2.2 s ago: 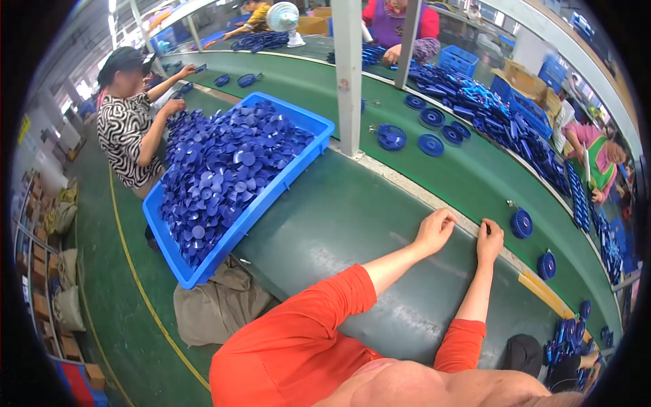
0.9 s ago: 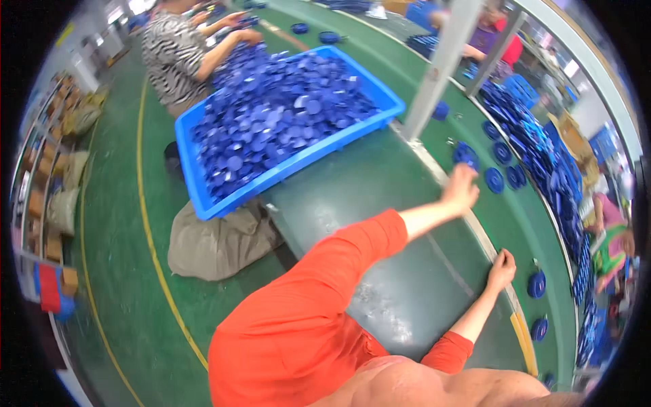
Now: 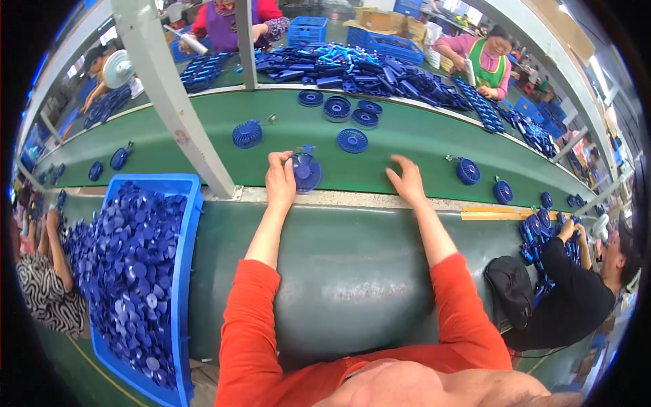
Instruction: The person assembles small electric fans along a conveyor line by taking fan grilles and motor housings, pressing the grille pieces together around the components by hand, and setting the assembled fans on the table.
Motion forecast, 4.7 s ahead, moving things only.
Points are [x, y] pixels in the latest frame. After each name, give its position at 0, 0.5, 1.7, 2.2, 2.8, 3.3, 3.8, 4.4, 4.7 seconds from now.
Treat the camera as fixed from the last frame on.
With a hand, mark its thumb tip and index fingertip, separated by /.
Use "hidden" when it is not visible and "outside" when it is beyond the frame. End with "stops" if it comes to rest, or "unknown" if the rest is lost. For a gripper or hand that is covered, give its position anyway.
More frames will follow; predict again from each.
blue fan motor housing: [304, 171] [289, 159] [294, 161] [298, 163] [315, 238] [319, 247] stops
blue fan motor housing: [247, 134] [247, 134] [247, 134] [247, 134] [247, 134] [247, 134] [331, 135] [362, 194] [348, 195]
round blue fan grille: [310, 98] [310, 98] [340, 104] [362, 170] [369, 203] [392, 192] [380, 199] [361, 187] [342, 187]
round blue fan grille: [352, 140] [352, 140] [352, 140] [368, 186] [380, 229] [377, 240] stops
left hand: [289, 160]/[285, 157] [279, 161]/[282, 155] [284, 161]/[284, 155] [283, 157]/[283, 152] [309, 221]/[313, 217] [357, 213]/[361, 201] [341, 146]/[321, 115] [343, 172]/[366, 172] [334, 168]/[356, 171]
right hand: [390, 170]/[394, 157] [348, 108]/[364, 102] [335, 112]/[344, 101] [363, 184]/[367, 170] [376, 209]/[376, 205] [405, 189]/[394, 190] [387, 198]/[386, 198] [379, 191]/[382, 167] [355, 212]/[362, 181]

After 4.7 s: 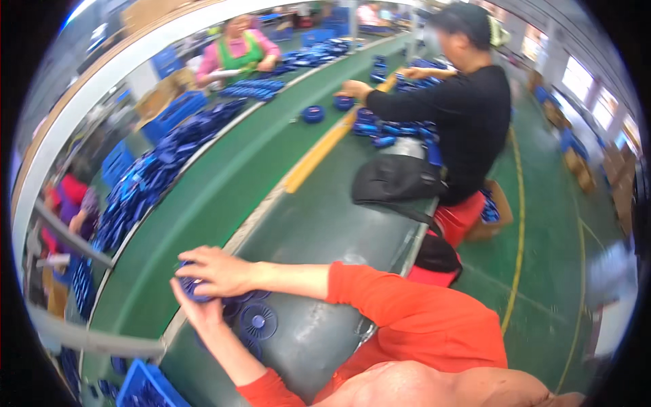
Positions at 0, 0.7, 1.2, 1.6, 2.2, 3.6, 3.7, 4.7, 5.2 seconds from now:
blue fan motor housing: [205, 336] [205, 336] [213, 334] [215, 334] [180, 297] [192, 295] [191, 295] [189, 296] [181, 294]
blue fan motor housing: [193, 284] [195, 282] [219, 217] [292, 140] stops
round blue fan grille: [193, 279] [231, 271] [217, 215] [292, 137] stops
round blue fan grille: [224, 303] [224, 303] [224, 303] [221, 300] [221, 305] [195, 291] [194, 290] [195, 292] [183, 289]
left hand: [171, 279]/[185, 262] [181, 285]/[164, 278] [200, 322]/[191, 315] [200, 327]/[198, 325] [177, 306]/[177, 298] [181, 292]/[185, 274] [181, 293]/[184, 275] [190, 295]/[173, 285] [189, 290]/[169, 288]
right hand: [200, 293]/[182, 272] [188, 277]/[174, 271] [227, 230]/[221, 210] [243, 307]/[212, 291] [229, 315]/[211, 298] [208, 308]/[185, 280] [207, 308]/[185, 279] [196, 282]/[186, 274] [198, 292]/[186, 271]

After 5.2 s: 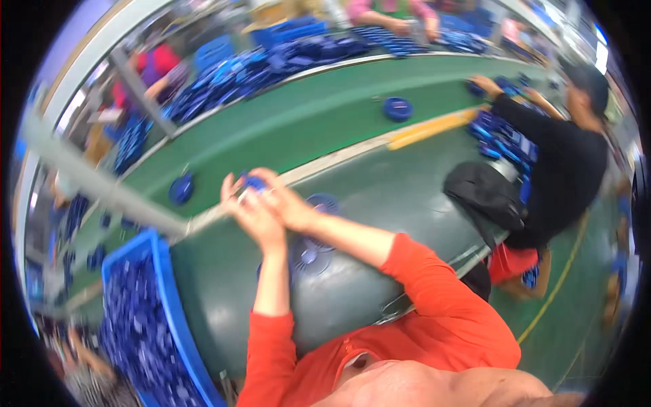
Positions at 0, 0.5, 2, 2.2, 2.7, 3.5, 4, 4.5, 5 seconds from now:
blue fan motor housing: [250, 188] [411, 96] stops
blue fan motor housing: [182, 188] [182, 188] [259, 164] [264, 167] [264, 200] [242, 198] [293, 153] [364, 96] [364, 96]
blue fan motor housing: hidden hidden [159, 215] [159, 215] [159, 215] [159, 215] [159, 215] [190, 195] [220, 192]
round blue fan grille: [321, 235] [321, 235] [303, 149] [300, 152] [268, 198] [244, 198] [295, 151] [364, 93] [364, 93]
round blue fan grille: [254, 184] [412, 94] stops
round blue fan grille: [321, 208] [321, 208] [321, 208] [321, 208] [321, 208] [321, 208] [321, 208] [321, 224] [291, 195]
left hand: [250, 189]/[229, 179] [210, 178]/[190, 171] [249, 168]/[241, 166] [248, 165]/[241, 165] [242, 187]/[263, 176] [253, 193]/[242, 179] [258, 181]/[238, 173] [199, 194]/[187, 191] [217, 180]/[219, 179]
right hand: [259, 196]/[255, 170] [317, 149]/[322, 126] [299, 147]/[304, 142] [295, 152]/[302, 144] [269, 217]/[265, 189] [264, 201]/[257, 172] [297, 157]/[311, 127] [317, 221]/[310, 198] [296, 179]/[293, 169]

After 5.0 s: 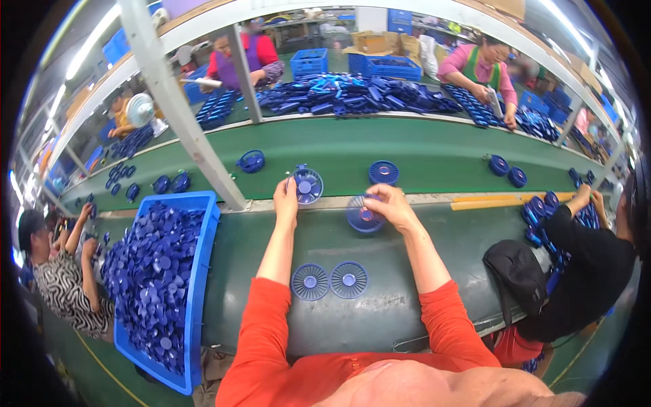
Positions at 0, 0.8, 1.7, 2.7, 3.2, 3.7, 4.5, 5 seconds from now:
blue fan motor housing: [306, 186] [376, 203] [425, 168] [438, 164] stops
blue fan motor housing: [251, 161] [251, 161] [251, 161] [300, 164] [317, 178] [338, 196] [344, 191] [390, 173]
round blue fan grille: [365, 214] [364, 200] [423, 170] [439, 162] stops
round blue fan grille: [310, 282] [310, 282] [310, 282] [306, 276] [327, 215] [346, 196] [337, 192] [392, 173]
left hand: [291, 178]/[291, 178] [311, 184]/[321, 177] [342, 202]/[337, 186] [297, 169]/[289, 173] [299, 176]/[293, 167] [323, 192]/[326, 189] [328, 197]/[321, 184] [355, 194]/[337, 176]
right hand: [365, 204]/[365, 195] [326, 222]/[342, 176] [399, 175]/[426, 160] [324, 293]/[301, 275] [329, 218]/[330, 216] [351, 196]/[354, 171] [341, 197]/[336, 186] [386, 174]/[398, 161]

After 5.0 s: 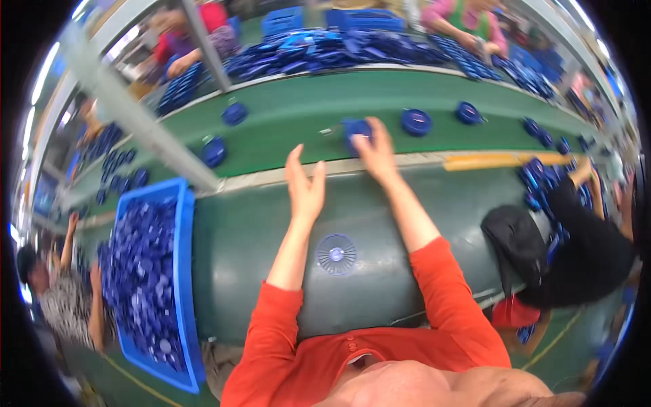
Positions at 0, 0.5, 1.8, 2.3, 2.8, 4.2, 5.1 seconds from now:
blue fan motor housing: [357, 136] [399, 125] stops
blue fan motor housing: [234, 113] [229, 118] [264, 176] [301, 183] [304, 182] [383, 129] [383, 129]
round blue fan grille: [360, 135] [400, 122] stops
round blue fan grille: [336, 254] [336, 254] [325, 261] [307, 178] [310, 179] [383, 126] [383, 126]
left hand: [320, 164]/[298, 147] [250, 125]/[227, 116] [236, 171]/[256, 160] [276, 167]/[295, 162] [279, 176]/[284, 168] [197, 380]/[208, 372] [235, 382]/[241, 378]
right hand: [354, 137]/[367, 120] [326, 188]/[323, 169] [320, 267]/[307, 248] [300, 215]/[307, 183] [302, 202]/[298, 165] [345, 156]/[343, 138] [345, 162]/[343, 152]

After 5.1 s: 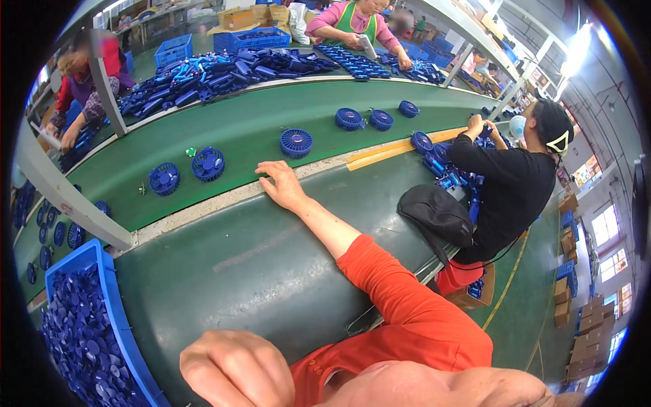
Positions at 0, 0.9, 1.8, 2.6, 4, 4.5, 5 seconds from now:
left hand: outside outside/[319, 392] unknown
right hand: [262, 180]/[259, 170] [255, 181]/[253, 175] [260, 182]/[258, 178] [253, 181]/[251, 177] [505, 238]/[498, 245] unknown

